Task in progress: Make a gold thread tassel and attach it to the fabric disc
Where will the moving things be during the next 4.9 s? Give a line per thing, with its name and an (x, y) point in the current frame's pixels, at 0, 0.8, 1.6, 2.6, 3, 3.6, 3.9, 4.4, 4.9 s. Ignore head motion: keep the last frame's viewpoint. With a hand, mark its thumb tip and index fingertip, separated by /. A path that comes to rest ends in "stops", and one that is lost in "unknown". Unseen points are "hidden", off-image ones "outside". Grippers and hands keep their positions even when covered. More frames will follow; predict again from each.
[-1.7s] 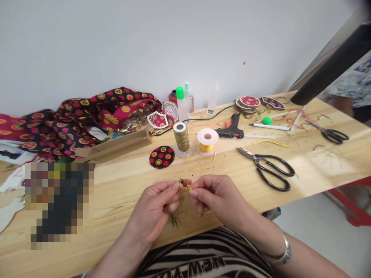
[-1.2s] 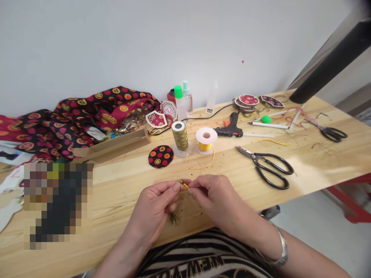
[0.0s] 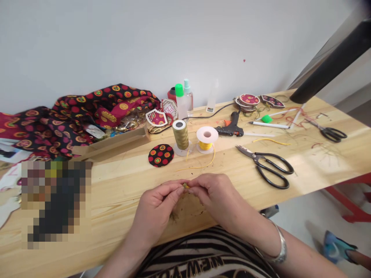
gold thread tassel with yellow cord: (185, 187) (185, 187) (186, 188) (185, 190) (186, 190) (185, 194) (191, 194) (192, 192) (185, 187)
left hand: (183, 187)/(189, 183) (184, 191)/(192, 188) (183, 190)/(189, 195) (184, 193)/(194, 201) (186, 194)/(197, 200) (186, 197)/(200, 200) (190, 196)/(199, 200) (190, 195)/(192, 208) (186, 189)/(188, 197)
right hand: (193, 188)/(186, 193) (189, 188)/(190, 181) (191, 192)/(191, 179) (187, 194)/(185, 192) (191, 192)/(186, 195) (199, 196)/(188, 194) (194, 187)/(193, 193) (192, 184)/(192, 190) (196, 191)/(191, 181)

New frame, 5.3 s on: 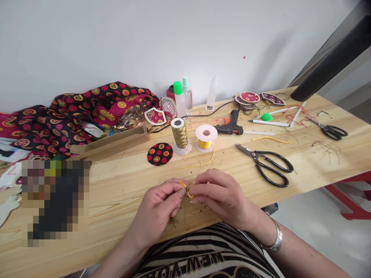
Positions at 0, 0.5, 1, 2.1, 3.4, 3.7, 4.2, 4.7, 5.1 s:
gold thread tassel with yellow cord: (187, 189) (186, 190) (188, 193) (193, 204) (190, 191) (190, 191) (190, 190) (192, 189) (188, 185)
left hand: (186, 190)/(190, 199) (190, 198)/(194, 210) (190, 200)/(193, 212) (193, 205)/(194, 221) (188, 194)/(191, 201) (187, 189)/(188, 196) (189, 187)/(194, 187) (191, 191)/(196, 191) (185, 186)/(189, 194)
right hand: (196, 198)/(190, 195) (194, 191)/(189, 195) (193, 194)/(179, 189) (194, 200)/(192, 200) (196, 182)/(198, 189) (196, 183)/(198, 191) (196, 181)/(199, 190) (196, 184)/(197, 192) (193, 187)/(193, 190)

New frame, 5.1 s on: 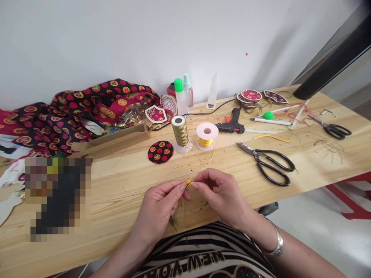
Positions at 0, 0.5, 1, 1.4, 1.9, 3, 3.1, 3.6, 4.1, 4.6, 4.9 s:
left hand: (186, 184)/(189, 192) (186, 187)/(192, 189) (185, 190)/(194, 188) (186, 188)/(193, 190) (186, 187)/(187, 204) (187, 188)/(188, 202) (187, 188)/(188, 202) (188, 189)/(187, 205) (188, 188)/(194, 193) (187, 190)/(192, 192) (186, 191)/(191, 189)
right hand: (194, 185)/(194, 188) (196, 186)/(192, 189) (197, 186)/(190, 189) (197, 187)/(191, 190) (195, 184)/(193, 185) (201, 189)/(190, 192) (200, 189)/(191, 192) (195, 187)/(197, 194) (192, 185)/(196, 192) stops

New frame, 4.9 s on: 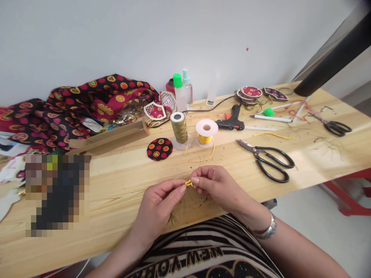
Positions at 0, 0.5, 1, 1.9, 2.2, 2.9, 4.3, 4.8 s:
left hand: (185, 188)/(190, 186) (184, 186)/(190, 186) (185, 188)/(191, 187) (180, 184)/(184, 185) (184, 184)/(188, 183) (184, 185)/(185, 197) (185, 185)/(188, 182) (185, 184)/(186, 184)
right hand: (190, 180)/(193, 186) (192, 178)/(190, 185) (191, 185)/(190, 188) (200, 174)/(209, 179) (188, 181)/(188, 178) (192, 172)/(194, 179) stops

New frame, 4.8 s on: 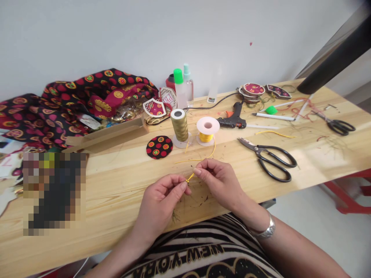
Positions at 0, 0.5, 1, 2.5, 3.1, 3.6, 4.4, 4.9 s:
right hand: (195, 170)/(197, 177) (196, 170)/(198, 177) (197, 169)/(198, 176) (190, 181)/(191, 185) (193, 183)/(192, 187) (191, 180)/(192, 185) (190, 183)/(197, 189) (191, 183)/(196, 188)

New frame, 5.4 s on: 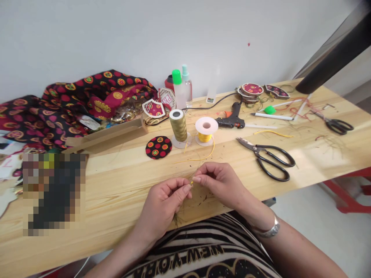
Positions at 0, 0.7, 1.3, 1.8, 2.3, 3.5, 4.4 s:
gold thread tassel with yellow cord: (191, 185) (191, 183) (191, 181) (192, 181) (188, 183) (154, 172) (161, 175)
white spool of yellow cord: (206, 130) (206, 130) (206, 130) (206, 130) (206, 130) (206, 130) (196, 108)
left hand: (190, 185)/(191, 193) (189, 186)/(191, 189) (187, 182)/(191, 184) (190, 182)/(194, 185) (186, 186)/(189, 196) (156, 176)/(158, 177) (162, 178)/(165, 185)
right hand: (194, 178)/(197, 183) (196, 175)/(198, 181) (198, 173)/(201, 181) (196, 175)/(198, 181) (194, 175)/(196, 183) (220, 158)/(215, 159) (196, 109)/(191, 98)

